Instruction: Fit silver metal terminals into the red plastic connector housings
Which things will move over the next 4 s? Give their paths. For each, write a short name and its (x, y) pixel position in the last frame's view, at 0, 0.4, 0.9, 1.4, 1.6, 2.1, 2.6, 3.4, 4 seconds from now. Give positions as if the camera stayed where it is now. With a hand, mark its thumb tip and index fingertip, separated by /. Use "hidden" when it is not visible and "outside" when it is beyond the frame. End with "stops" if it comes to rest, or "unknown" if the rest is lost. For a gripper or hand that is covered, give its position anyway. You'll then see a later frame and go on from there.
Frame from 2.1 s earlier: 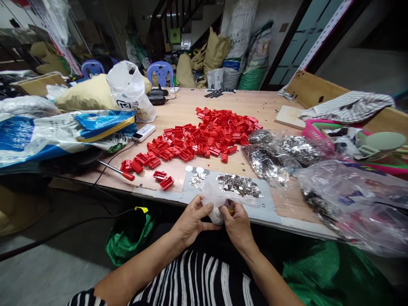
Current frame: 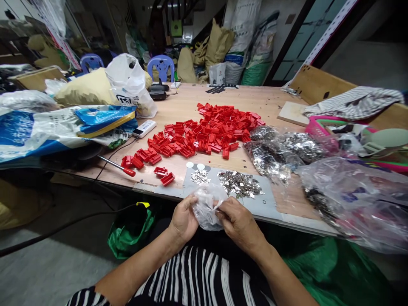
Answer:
small translucent plastic snack bag: (208, 209) (214, 214) (213, 219) (215, 216) (215, 218) (216, 221) (217, 220) (218, 221) (211, 220)
left hand: (199, 197)/(204, 186) (207, 208)/(209, 193) (205, 201)/(210, 193) (214, 210)/(211, 190) (212, 207)/(213, 192) (220, 217)/(218, 195) (213, 214)/(214, 200) (216, 208)/(220, 204) (208, 199)/(212, 201)
right hand: (222, 211)/(212, 212) (217, 204)/(216, 205) (224, 206)/(216, 200) (220, 210)/(216, 202) (222, 209)/(217, 204) (219, 209)/(217, 210) (225, 203)/(224, 204) (227, 196)/(226, 194) (224, 215)/(213, 201)

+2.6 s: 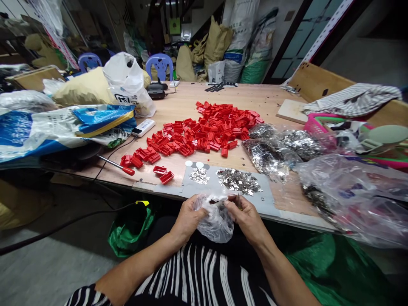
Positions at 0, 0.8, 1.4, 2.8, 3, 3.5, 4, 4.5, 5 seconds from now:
small translucent plastic snack bag: (215, 218) (217, 219) (210, 218) (208, 213) (209, 215) (210, 215) (211, 215) stops
brown snack piece: hidden hidden hidden hidden hidden hidden (218, 199) (246, 251) hidden
left hand: (211, 211)/(213, 197) (214, 205)/(219, 201) (206, 197)/(210, 198) (203, 193)/(206, 194) (203, 194)/(206, 195) (203, 194)/(207, 194) stops
right hand: (224, 201)/(222, 201) (225, 193)/(224, 192) (222, 212)/(211, 198) (218, 224)/(213, 225) (226, 221)/(212, 213) (225, 207)/(220, 200) (224, 204)/(220, 200) (244, 239)/(239, 239) (244, 240)/(224, 236)

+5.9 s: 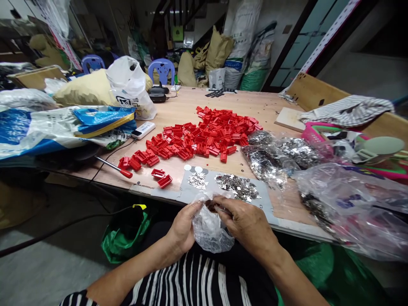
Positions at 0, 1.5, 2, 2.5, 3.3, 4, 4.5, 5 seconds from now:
left hand: (203, 201)/(208, 200) (205, 204)/(208, 199) (205, 203)/(208, 194) (204, 202)/(208, 195) (204, 208)/(211, 196) (208, 204)/(205, 200) (212, 208)/(212, 198) (208, 207)/(204, 203)
right hand: (221, 210)/(212, 198) (220, 210)/(211, 204) outside/(245, 295) (244, 231)/(228, 222) (222, 208)/(222, 213) (215, 211)/(209, 203) (217, 209)/(210, 204) (214, 228)/(208, 222)

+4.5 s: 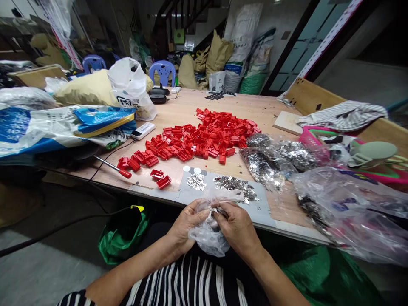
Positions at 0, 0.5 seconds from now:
left hand: (211, 209)/(210, 199) (207, 207)/(203, 204)
right hand: (216, 210)/(209, 205) (212, 229)/(207, 223)

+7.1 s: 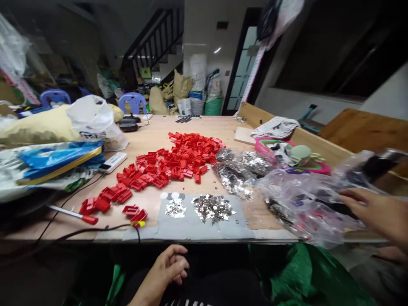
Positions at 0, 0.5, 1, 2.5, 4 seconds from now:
dark metal tweezers: hidden (209, 213) (189, 202) (192, 224) (190, 229)
small bunch of red connector housings: (135, 215) (135, 215) (135, 215) (145, 216) (135, 214)
left hand: (186, 259)/(187, 252) (181, 257)/(181, 250) (173, 246)/(174, 240) (142, 223)/(145, 223) (142, 222)/(129, 197)

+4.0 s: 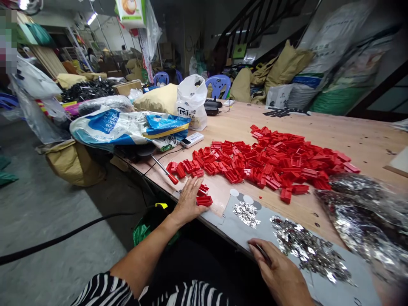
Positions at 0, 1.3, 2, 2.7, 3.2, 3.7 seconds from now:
small bunch of red connector housings: (203, 197) (212, 197) (227, 211) (183, 210) (161, 218) hidden
left hand: (207, 207)/(203, 180) (216, 212)/(216, 202) (229, 229)/(234, 218) (176, 199)/(189, 201) (170, 221)/(164, 217) (193, 195)/(195, 186)

